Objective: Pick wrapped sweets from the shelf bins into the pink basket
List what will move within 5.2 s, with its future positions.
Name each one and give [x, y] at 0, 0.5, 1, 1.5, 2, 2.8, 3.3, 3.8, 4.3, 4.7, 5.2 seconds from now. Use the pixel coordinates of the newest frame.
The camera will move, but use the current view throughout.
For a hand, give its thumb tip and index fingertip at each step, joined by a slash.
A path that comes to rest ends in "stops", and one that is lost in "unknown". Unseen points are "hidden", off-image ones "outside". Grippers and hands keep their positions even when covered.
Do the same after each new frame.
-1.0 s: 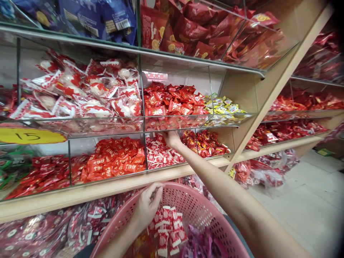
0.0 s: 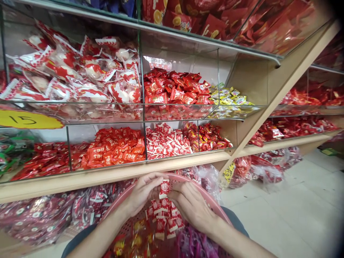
red and white wrapped sweet: hidden hidden hidden hidden hidden [169, 159] [163, 172] [164, 171] [165, 180] [163, 180] [172, 194]
left hand: [164, 179]/[168, 178] [169, 185]/[171, 180] [157, 173]/[160, 173] [150, 170]/[153, 169] [150, 169]/[152, 168] [151, 173]/[156, 172] [160, 178]/[160, 183] [156, 172]/[154, 180] [159, 177]/[159, 182] [157, 174]/[155, 181] [161, 179]/[160, 188]
right hand: [175, 201]/[167, 197] [171, 185]/[169, 184] [163, 193]/[167, 193] [165, 199]/[162, 193] [167, 146]/[164, 142] [170, 153]/[169, 151] [168, 169]/[168, 170] [170, 171]/[170, 177] [171, 173]/[170, 178] [170, 174]/[176, 183] [169, 203]/[167, 193]

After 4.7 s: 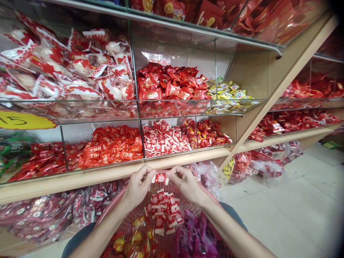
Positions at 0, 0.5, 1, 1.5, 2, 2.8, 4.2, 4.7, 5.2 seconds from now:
red and white wrapped sweet: [160, 178] [170, 192] [174, 201] hidden hidden hidden hidden hidden hidden
left hand: [154, 172]/[153, 179] [159, 177]/[158, 186] [161, 181]/[161, 189] [160, 181]/[161, 189] [160, 180]/[160, 189] [158, 177]/[157, 185] [157, 176]/[156, 186] [148, 169]/[151, 179] [147, 168]/[151, 178]
right hand: [167, 172]/[173, 181] [166, 201]/[165, 191] [171, 207]/[173, 199] [169, 201]/[172, 198] [172, 203]/[170, 198] [170, 137]/[169, 134] [170, 170]/[172, 172] [154, 206]/[152, 209] unknown

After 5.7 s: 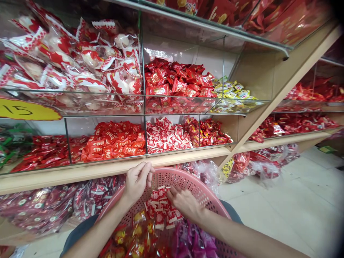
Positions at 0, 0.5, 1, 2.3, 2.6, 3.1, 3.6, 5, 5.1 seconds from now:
red and white wrapped sweet: hidden hidden hidden hidden hidden hidden hidden [179, 141] [167, 160]
left hand: [150, 164]/[154, 173] [149, 164]/[153, 173] [151, 164]/[154, 173] [168, 179]/[164, 185] [168, 180]/[163, 188] [160, 173]/[161, 184] [158, 172]/[159, 184] [157, 171]/[159, 181] [156, 171]/[158, 181]
right hand: [177, 198]/[170, 196] [176, 152]/[176, 154] [178, 130]/[174, 131] [175, 168]/[172, 172] [175, 169]/[175, 175] [166, 196]/[169, 202] [164, 197]/[162, 200] [178, 147]/[179, 139] [176, 159]/[177, 150]

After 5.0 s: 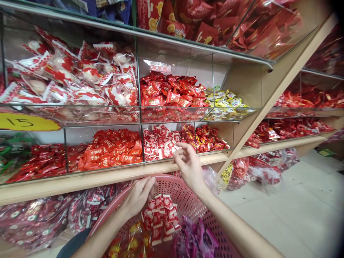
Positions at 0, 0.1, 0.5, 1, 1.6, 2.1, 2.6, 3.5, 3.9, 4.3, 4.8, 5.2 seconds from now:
red and white wrapped sweet: [174, 148] [162, 167] [162, 181] [162, 193] [165, 200] hidden hidden hidden hidden hidden hidden hidden
red and white wrapped sweet: hidden hidden hidden hidden hidden hidden hidden hidden [169, 134] [170, 155] [159, 189] [160, 185]
left hand: [153, 179]/[155, 190] [153, 179]/[155, 189] [157, 180]/[154, 190] [160, 187]/[155, 197] [162, 192]/[160, 202] [160, 188]/[161, 195] [151, 178]/[154, 181] [146, 177]/[148, 180] [147, 178]/[148, 181] [146, 178]/[149, 180] [152, 180]/[152, 180] [158, 192]/[153, 188]
right hand: [174, 154]/[175, 146] [171, 166]/[172, 158] [165, 185]/[167, 177] [165, 201]/[171, 203] [172, 207]/[171, 207] [173, 193]/[172, 198] [172, 136]/[167, 135] [167, 136]/[166, 129] [168, 136]/[169, 133] [170, 162]/[174, 158] [161, 189]/[162, 190] [160, 183]/[164, 187]

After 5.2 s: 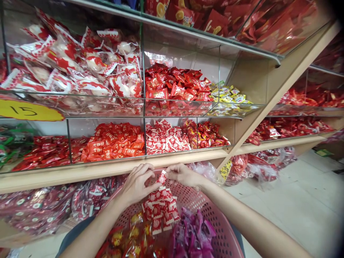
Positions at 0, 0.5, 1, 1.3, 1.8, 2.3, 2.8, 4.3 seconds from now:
left hand: [160, 184]/[155, 180] [160, 190]/[154, 181] [156, 182]/[154, 184] [156, 181]/[155, 184] [155, 179]/[154, 184] stops
right hand: [162, 176]/[165, 179] [164, 177]/[166, 183] [159, 192]/[152, 190] [157, 192]/[154, 189] [163, 191]/[158, 188] [178, 136]/[175, 136] [176, 136]/[173, 137] [168, 212]/[162, 213]

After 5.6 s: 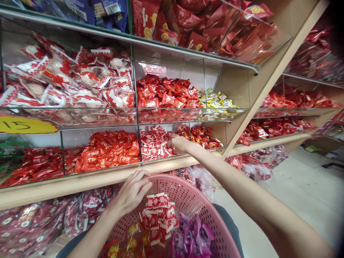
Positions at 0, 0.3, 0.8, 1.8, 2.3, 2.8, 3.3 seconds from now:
red and white wrapped sweet: hidden [174, 143] [174, 206] hidden hidden hidden hidden
right hand: [176, 150]/[170, 150] [175, 149]/[173, 147] [179, 207]/[176, 205] [177, 201]/[173, 205] [181, 144]/[177, 144] [175, 141]/[169, 135] [171, 141]/[170, 131]

